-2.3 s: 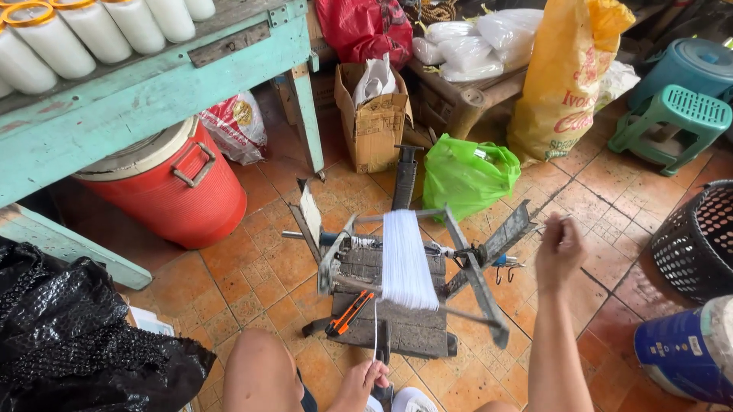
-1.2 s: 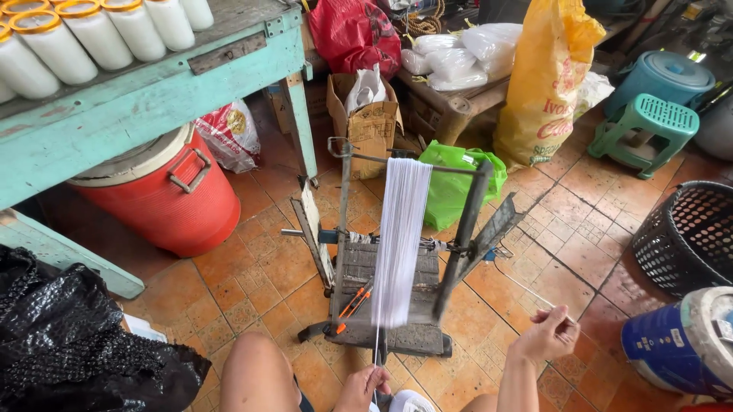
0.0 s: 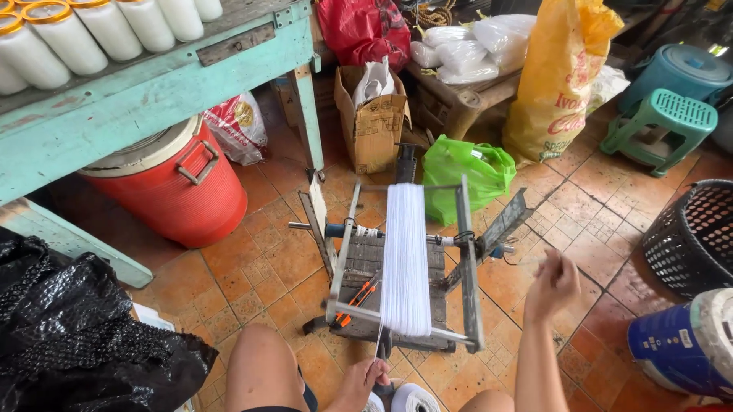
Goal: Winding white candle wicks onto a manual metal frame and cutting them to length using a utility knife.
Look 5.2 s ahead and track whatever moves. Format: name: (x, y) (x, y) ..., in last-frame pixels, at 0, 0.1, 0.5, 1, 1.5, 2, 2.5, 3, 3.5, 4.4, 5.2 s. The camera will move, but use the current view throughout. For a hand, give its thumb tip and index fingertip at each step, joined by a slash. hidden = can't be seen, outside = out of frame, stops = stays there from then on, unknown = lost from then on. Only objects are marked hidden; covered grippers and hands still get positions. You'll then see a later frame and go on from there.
metal winding frame with wound wick: (405, 257) (407, 256) (404, 241) (407, 259) (404, 236) (404, 257) (400, 243) (406, 259) (408, 246) (405, 233) (406, 224)
white wick strand: (379, 341) (382, 328) (380, 343) (384, 341) (376, 342) (378, 347) (376, 342) (382, 333) (384, 322) (374, 330) (375, 320)
right hand: (556, 251)/(542, 256) (543, 219)/(536, 230) (527, 238)/(522, 241) (557, 241)/(547, 251) (513, 225)/(511, 227) (538, 260)/(534, 267) (525, 239)/(520, 242) (540, 237)/(535, 249) (513, 258)/(511, 258) (534, 227)/(528, 231) (545, 215)/(537, 220)

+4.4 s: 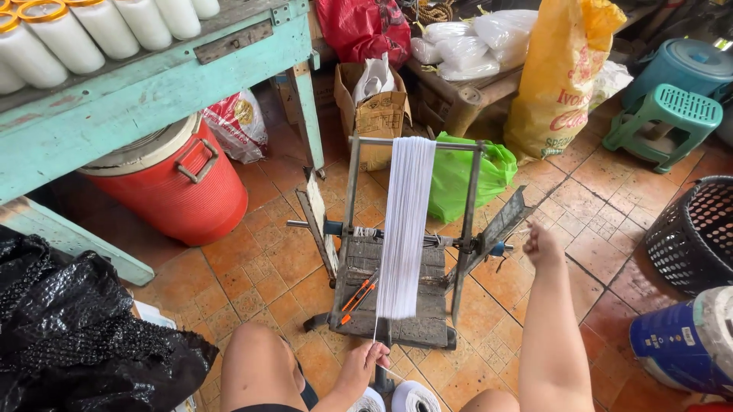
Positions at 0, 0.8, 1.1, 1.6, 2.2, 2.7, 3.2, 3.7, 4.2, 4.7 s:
metal winding frame with wound wick: (405, 229) (407, 220) (404, 230) (404, 224) (407, 255) (402, 235) (403, 234) (407, 229) stops
left hand: (377, 342)/(387, 355) (378, 345)/(388, 358) (378, 347)/(386, 360) (379, 347)/(388, 360) (382, 351)/(392, 365) (385, 350)/(392, 364) (386, 352)/(395, 367) (386, 360)/(393, 374) (378, 372)/(384, 385) (367, 366)/(377, 377)
right hand: (534, 222)/(528, 225) (544, 210)/(537, 215) (556, 267)/(552, 271) (528, 201)/(522, 206) (554, 226)/(548, 234) (555, 237)/(551, 246) (566, 204)/(550, 210) (510, 262)/(502, 270) (504, 283)/(506, 276) (413, 266)/(431, 248)

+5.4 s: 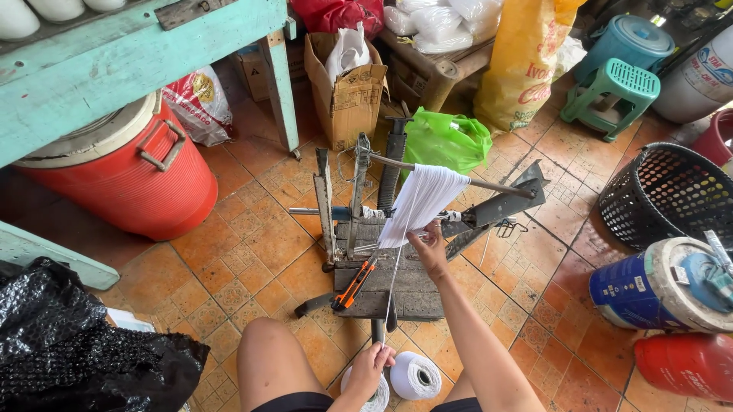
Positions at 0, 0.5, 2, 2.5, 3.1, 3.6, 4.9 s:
metal winding frame with wound wick: (421, 204) (417, 206) (410, 205) (410, 204) (411, 203) (430, 213) (407, 211)
white wick strand: (391, 293) (388, 314) (395, 302) (398, 292) (400, 288) (407, 311) (411, 309)
left hand: (387, 347)/(393, 358) (388, 347)/(394, 359) (401, 358)/(404, 367) (411, 339)/(413, 334) (403, 329)/(413, 334) (407, 329)/(418, 334) (411, 332)/(415, 342)
right hand: (409, 235)/(426, 221) (401, 232)/(411, 232) (472, 255)/(479, 244) (514, 247)/(514, 240) (529, 255)/(538, 263) (568, 269)/(568, 264) (505, 223)/(487, 217)

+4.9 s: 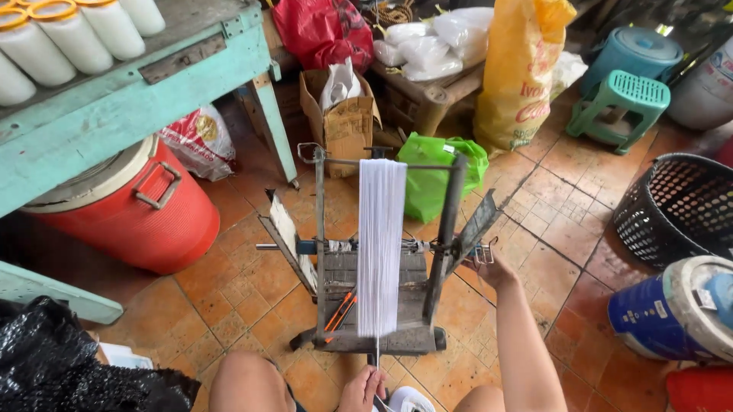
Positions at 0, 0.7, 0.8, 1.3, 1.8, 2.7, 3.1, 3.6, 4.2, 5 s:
metal winding frame with wound wick: (380, 246) (378, 246) (376, 255) (386, 235) (380, 242) (376, 268) (379, 249) (378, 272) (374, 262) (374, 244)
white wick strand: (378, 351) (375, 358) (369, 369) (369, 323) (363, 349) (360, 363) (359, 360) stops
left hand: (376, 376)/(382, 388) (373, 386)/(379, 398) (367, 385)/(375, 396) (364, 369)/(373, 379) (361, 375)/(369, 382) (355, 376)/(363, 384) (356, 375)/(364, 383) (353, 376)/(361, 386) (366, 374)/(371, 386) (357, 379)/(363, 394)
right hand: (482, 256)/(464, 250) (520, 296)/(492, 299) (531, 294)/(503, 291) (493, 200)/(483, 200) (546, 269)/(533, 273) (554, 245)/(540, 254) (518, 235)/(514, 237) (548, 226)/(536, 228) (560, 239)/(550, 246) (558, 284)/(548, 291)

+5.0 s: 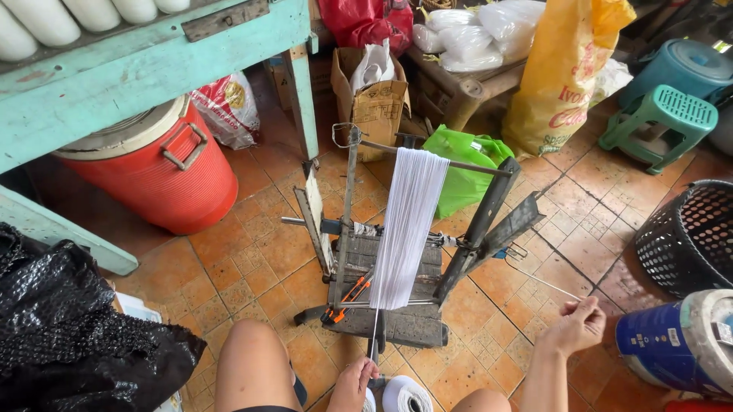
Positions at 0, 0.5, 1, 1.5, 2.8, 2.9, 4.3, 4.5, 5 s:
metal winding frame with wound wick: (405, 229) (420, 236) (406, 238) (408, 223) (413, 258) (422, 243) (412, 214) stops
white wick strand: (374, 334) (380, 306) (369, 343) (367, 332) (385, 323) (388, 305) (382, 331) (382, 332) (388, 335)
left hand: (370, 358)/(374, 373) (367, 356)/(372, 368) (366, 358)/(371, 370) (362, 355)/(366, 369) (374, 360)/(377, 374) (375, 362)/(379, 374) (382, 372)/(384, 391) (382, 375)/(384, 394) (390, 376)/(393, 396)
right hand: (590, 296)/(578, 302) (572, 192)/(563, 207) (589, 299)/(573, 303) (558, 228)/(552, 228) (602, 232)/(589, 231) (580, 204)/(570, 200) (523, 261)/(500, 251) (529, 270)/(501, 262) (488, 294)/(497, 279)

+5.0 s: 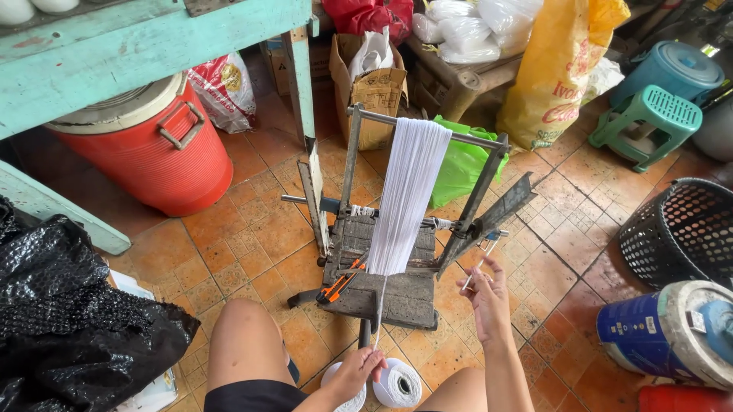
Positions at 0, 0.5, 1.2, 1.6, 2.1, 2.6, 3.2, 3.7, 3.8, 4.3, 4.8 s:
metal winding frame with wound wick: (407, 197) (408, 196) (394, 208) (397, 236) (406, 199) (398, 230) (403, 204) (410, 206) (402, 197) (396, 233) (396, 224)
white wick strand: (380, 311) (372, 300) (389, 317) (394, 331) (403, 294) (397, 333) (403, 294) (412, 288) (404, 299) (401, 335) (406, 310)
left hand: (381, 349)/(384, 368) (370, 338)/(374, 355) (394, 347)/(392, 360) (395, 356)/(392, 372) (398, 352)/(397, 368) stops
right hand: (477, 270)/(485, 257) (476, 296)/(474, 289) (505, 216)/(502, 216) (548, 264)/(546, 261) (531, 172)/(529, 173) (563, 256)/(553, 253) (512, 251)/(505, 247) (541, 183)/(530, 194) (537, 194)/(532, 197) (563, 251)/(556, 248) (523, 232)/(524, 235)

